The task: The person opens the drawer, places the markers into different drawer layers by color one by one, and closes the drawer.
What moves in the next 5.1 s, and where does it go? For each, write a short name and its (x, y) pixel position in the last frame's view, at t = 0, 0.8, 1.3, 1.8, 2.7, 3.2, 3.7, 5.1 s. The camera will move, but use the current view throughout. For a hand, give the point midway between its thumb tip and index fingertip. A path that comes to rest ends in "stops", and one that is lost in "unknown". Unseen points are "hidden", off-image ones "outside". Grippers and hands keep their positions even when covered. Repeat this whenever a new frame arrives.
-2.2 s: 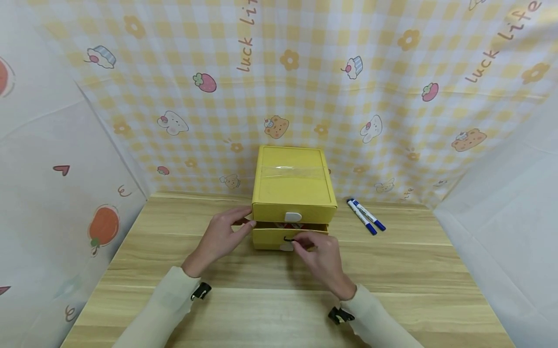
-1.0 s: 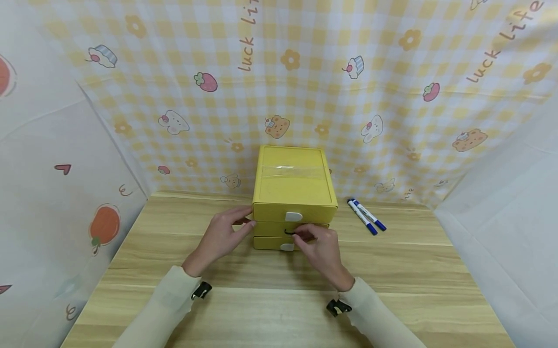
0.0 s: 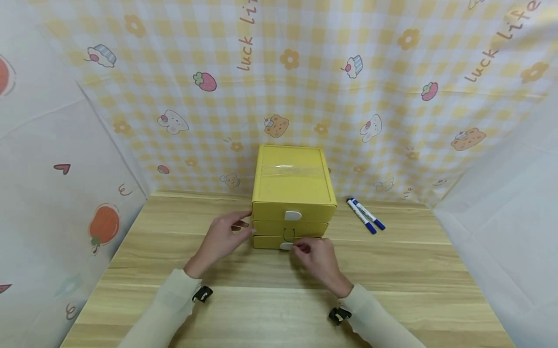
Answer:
yellow drawer with white tab handle: (287, 243) (286, 242) (287, 242) (286, 248) (286, 263) (286, 270) (286, 275) (287, 275)
left hand: (249, 222) (251, 233) stops
right hand: (291, 249) (289, 246) (290, 248) (291, 256) (289, 287) (291, 304) (291, 315) (351, 230)

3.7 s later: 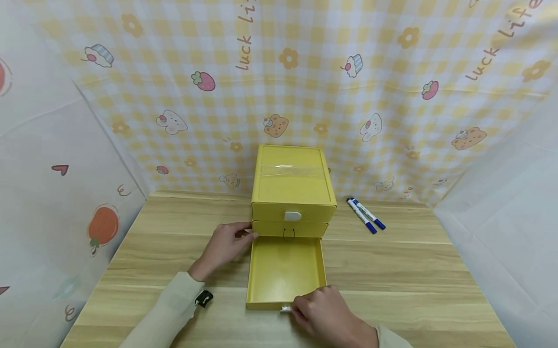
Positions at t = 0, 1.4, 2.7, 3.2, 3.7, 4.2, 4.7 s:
white marker with blue cap: (362, 217) (362, 217) (361, 216) (358, 218) (353, 222) (352, 230) (351, 242)
right hand: (291, 316) (351, 230) (363, 223) (362, 227) (359, 232) (360, 240) (361, 251)

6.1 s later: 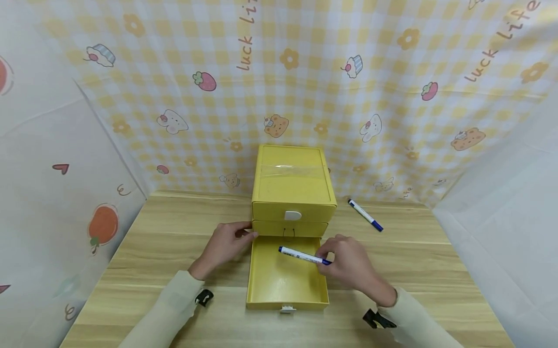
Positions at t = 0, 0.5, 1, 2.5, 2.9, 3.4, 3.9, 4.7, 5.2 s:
white marker with blue cap: (305, 256) (289, 258) (286, 268) (275, 284) stops
right hand: (316, 264) (300, 266) (294, 274) (281, 294) (285, 285) (307, 268) (339, 244) (365, 220) (370, 222)

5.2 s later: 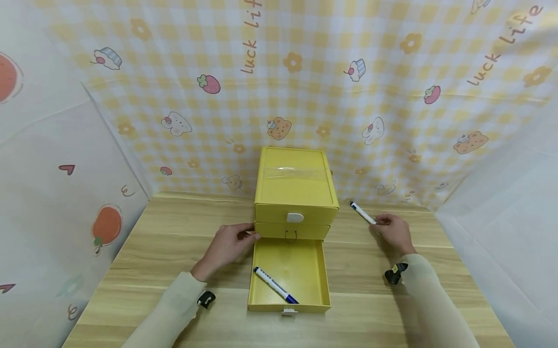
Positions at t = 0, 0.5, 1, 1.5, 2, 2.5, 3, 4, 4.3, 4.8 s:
white marker with blue cap: (367, 217) (367, 217) (367, 217) (367, 218) (364, 221) (358, 224) (355, 227) (355, 241) (353, 247) (348, 256)
right hand: (372, 224) (371, 226) (370, 226) (370, 226) (367, 228) (362, 230) (360, 233) (361, 248) (359, 254) (355, 264)

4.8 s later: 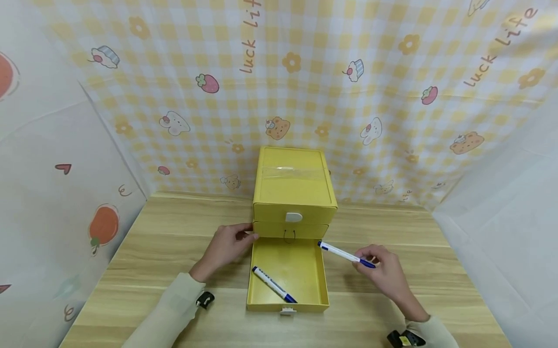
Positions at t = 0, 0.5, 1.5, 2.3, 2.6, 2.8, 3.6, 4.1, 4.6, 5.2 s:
white marker with blue cap: (347, 255) (328, 258) (292, 257) (282, 266) (280, 269) (280, 273) (274, 278) stops
right hand: (353, 263) (334, 265) (302, 264) (290, 274) (290, 277) (289, 280) (285, 279) (294, 271) (305, 285) (295, 317)

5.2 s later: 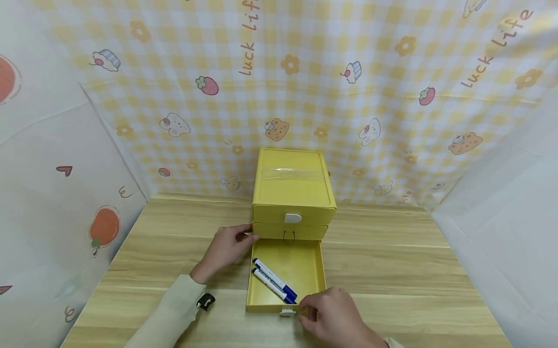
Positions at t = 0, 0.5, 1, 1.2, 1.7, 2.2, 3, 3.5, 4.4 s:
yellow drawer with white tab handle: (287, 277) (287, 277) (286, 276) (286, 274) (286, 270) (286, 265) (286, 257) (286, 253) (286, 247)
right hand: (295, 317) (293, 317) (292, 314) (292, 311) (290, 302) (290, 293) (292, 274) (291, 264) (290, 253)

